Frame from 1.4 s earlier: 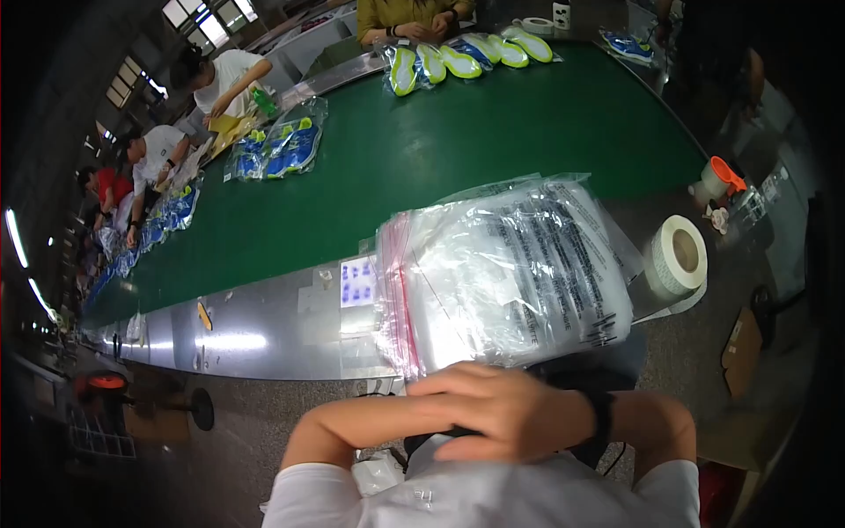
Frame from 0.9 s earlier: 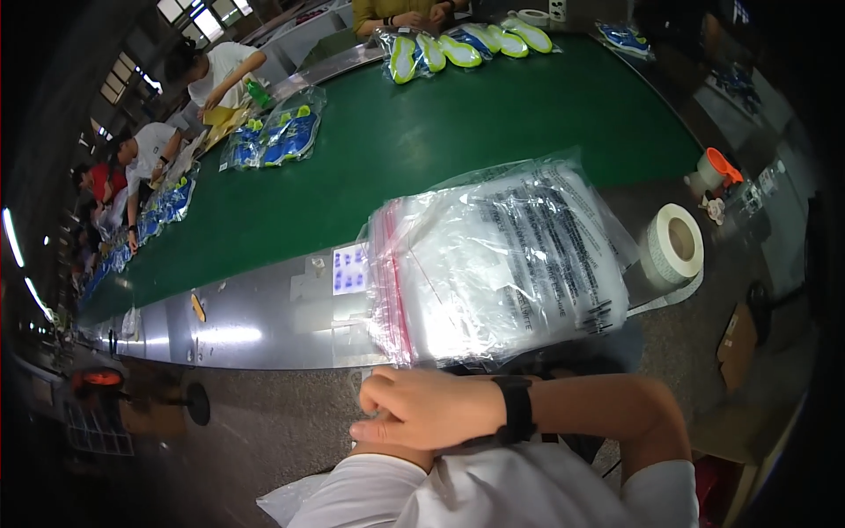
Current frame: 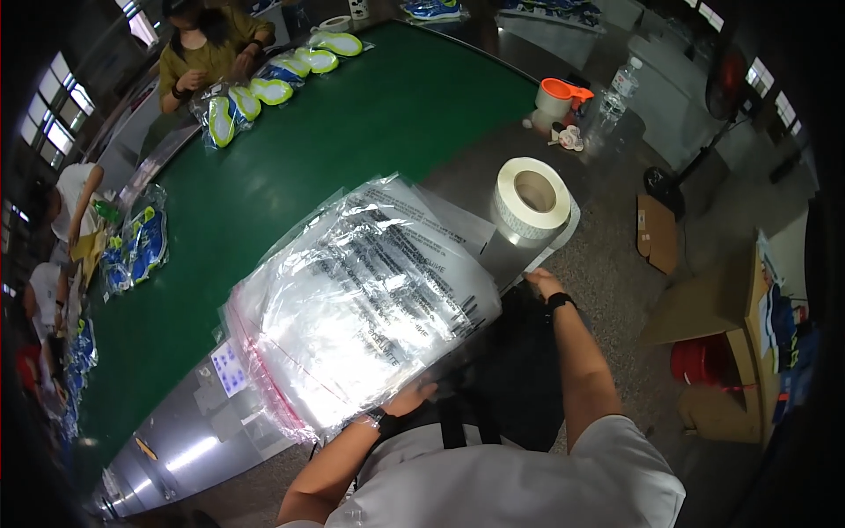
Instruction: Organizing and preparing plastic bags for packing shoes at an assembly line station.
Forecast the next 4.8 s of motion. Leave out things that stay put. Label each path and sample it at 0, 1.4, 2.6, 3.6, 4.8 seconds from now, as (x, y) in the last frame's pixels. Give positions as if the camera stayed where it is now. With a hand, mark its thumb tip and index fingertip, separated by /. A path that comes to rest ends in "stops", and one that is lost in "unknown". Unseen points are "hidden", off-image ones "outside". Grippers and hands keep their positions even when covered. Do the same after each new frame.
roll of white labels with trailing strip: (532, 201) (532, 201) (215, 398) (202, 408) (202, 408)
left hand: (441, 386)/(436, 373) (473, 432)/(466, 425) (385, 520)/(389, 509) (202, 462)/(209, 451) (321, 467)/(314, 459)
right hand: (538, 275)/(542, 278) (579, 189)/(589, 164) (212, 393)/(217, 358) (343, 450)/(347, 454) (317, 459)/(320, 457)

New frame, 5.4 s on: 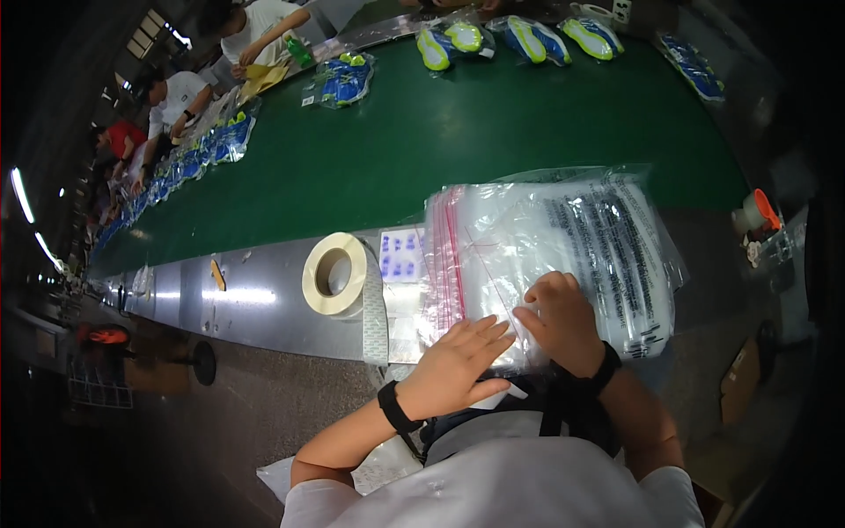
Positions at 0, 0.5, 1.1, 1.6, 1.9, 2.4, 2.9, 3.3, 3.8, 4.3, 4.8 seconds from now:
clear printed plastic bag: (548, 264) (553, 255) (555, 260) (571, 255) (573, 261) (601, 256) (674, 237) (693, 239) (683, 234) (702, 234) (699, 252)
small white label: (515, 391) (505, 383) (500, 381) (522, 275) (530, 263) (611, 245) (677, 229) (693, 241) (673, 232) (690, 249) (688, 242)
left hand: (496, 375)/(503, 338) (494, 382)/(494, 331) (486, 378)/(482, 334) (506, 268)/(526, 276) (522, 263)/(532, 269) (519, 226)/(543, 214) (623, 270)/(636, 228) (630, 277)/(655, 233) (606, 301)/(629, 259) (643, 245)/(643, 210) (639, 192)/(631, 196)
right hand: (520, 318)/(535, 315) (513, 315)/(530, 307) (515, 303)/(525, 299) (561, 286)/(556, 289) (544, 312)/(543, 288) (620, 296)/(601, 279) (678, 296)/(654, 276) (681, 298)/(662, 298) (679, 290)/(664, 287) (673, 298)/(660, 296) (693, 311)/(681, 319)

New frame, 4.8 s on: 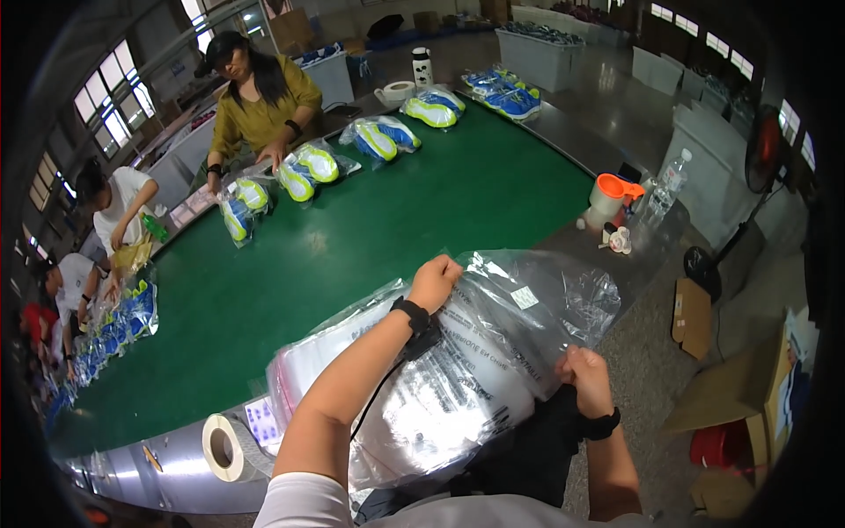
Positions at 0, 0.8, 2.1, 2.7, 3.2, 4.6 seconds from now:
clear printed plastic bag: (528, 312) (561, 299) stops
clear printed plastic bag: (403, 383) (404, 373) (521, 287) (542, 306) (546, 308) (538, 303)
left hand: (464, 268)/(460, 274) (345, 328)/(339, 319) (481, 290)/(452, 270) (503, 298)/(500, 305) (514, 348)/(522, 363) outside
right hand: (572, 346)/(562, 361) (415, 440)/(421, 429) (525, 352)/(528, 342) (527, 353)/(522, 345) (498, 340)/(516, 308) (401, 520)/(401, 519)

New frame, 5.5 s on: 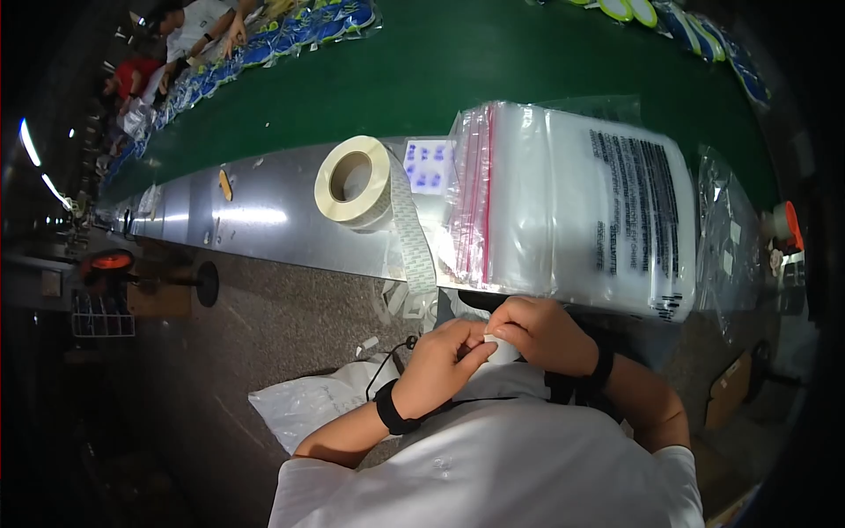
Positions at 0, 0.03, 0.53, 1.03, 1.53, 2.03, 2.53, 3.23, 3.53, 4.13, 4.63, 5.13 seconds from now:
clear printed plastic bag: (574, 209) (574, 209) (574, 209) (577, 214) (587, 201) (607, 199) (705, 220) (709, 193) (709, 212) (697, 224) stops
small white label: (499, 347) (497, 345) (430, 245) (487, 183) (570, 155) (594, 170) (680, 178) (744, 192) (725, 195) (702, 213) stops
left hand: (490, 349)/(486, 334) (490, 348)/(485, 333) (421, 266)/(434, 267) (464, 205)/(487, 237) (529, 178)/(544, 199) (544, 169)/(569, 197) (527, 250)/(539, 203) (467, 264)/(504, 240) (386, 269)/(387, 264) (419, 327)/(414, 304) (440, 335)/(439, 335) (489, 350)/(480, 306)
right hand: (495, 333)/(501, 331) (496, 329)/(501, 327) (533, 322)/(540, 315) (525, 233)/(544, 224) (561, 223)/(560, 224) (548, 245)/(568, 213) (716, 257)/(704, 244) (648, 265)/(676, 238) (644, 244)/(667, 208) (589, 321)/(581, 303) (526, 325)/(529, 323) (500, 326)/(498, 333)

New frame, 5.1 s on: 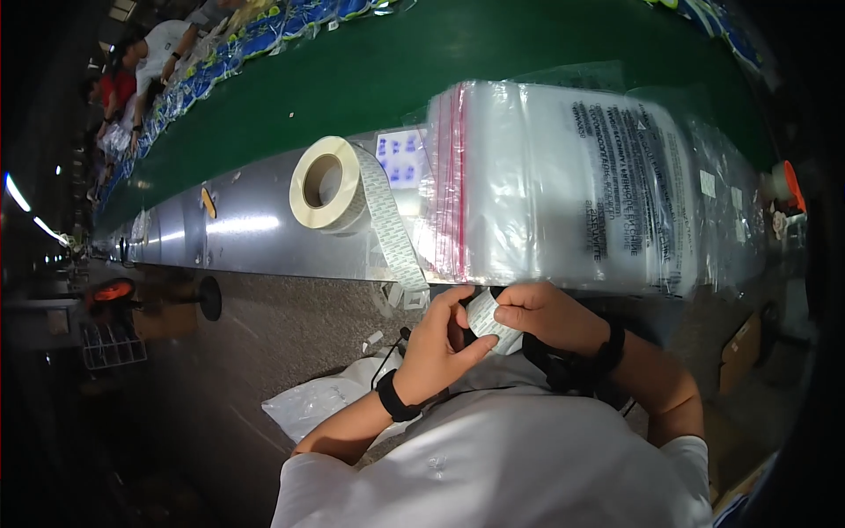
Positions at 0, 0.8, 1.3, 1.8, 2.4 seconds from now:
clear printed plastic bag: (697, 198) (697, 198) (697, 198) (716, 185) (724, 181)
small white label: (706, 183) (706, 183) (706, 183) (731, 193) (732, 201)
left hand: (489, 340)/(476, 296) (474, 331)/(469, 316) (404, 277)/(410, 282) (459, 307)/(463, 300) (456, 301)/(470, 290)
right hand: (498, 315)/(498, 322) (481, 321)/(487, 317) (523, 313)/(536, 293) (651, 206)/(671, 169) (651, 161)/(674, 122)

